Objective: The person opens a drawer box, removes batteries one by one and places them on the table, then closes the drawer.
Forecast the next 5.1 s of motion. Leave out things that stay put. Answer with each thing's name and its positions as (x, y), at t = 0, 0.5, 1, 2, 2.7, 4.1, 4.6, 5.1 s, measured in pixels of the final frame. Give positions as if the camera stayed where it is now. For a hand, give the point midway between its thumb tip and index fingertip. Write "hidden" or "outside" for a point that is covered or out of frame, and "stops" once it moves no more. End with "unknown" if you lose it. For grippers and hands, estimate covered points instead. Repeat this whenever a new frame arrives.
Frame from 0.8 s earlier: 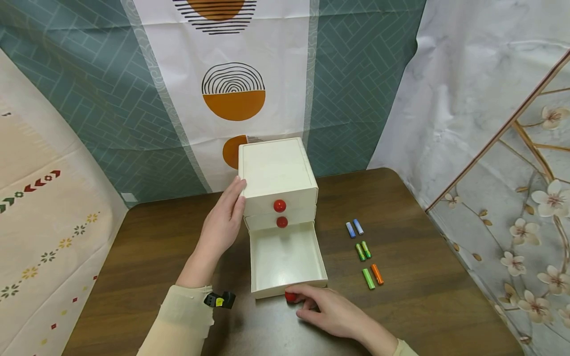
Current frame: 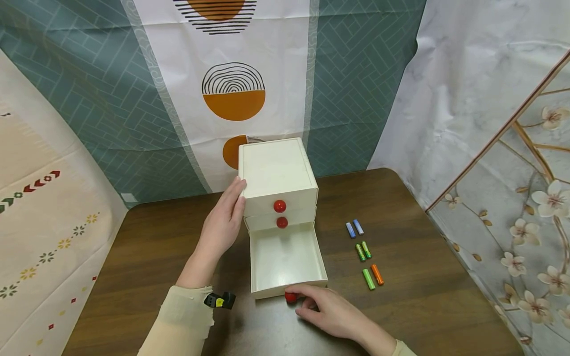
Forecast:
white drawer with red knob: (287, 265) (287, 265) (287, 262) (285, 254) (285, 251) (280, 241) (278, 238) (277, 236)
right hand: (288, 302) (287, 301) (288, 295) (285, 278) (284, 273) (280, 250) (280, 244) (280, 241)

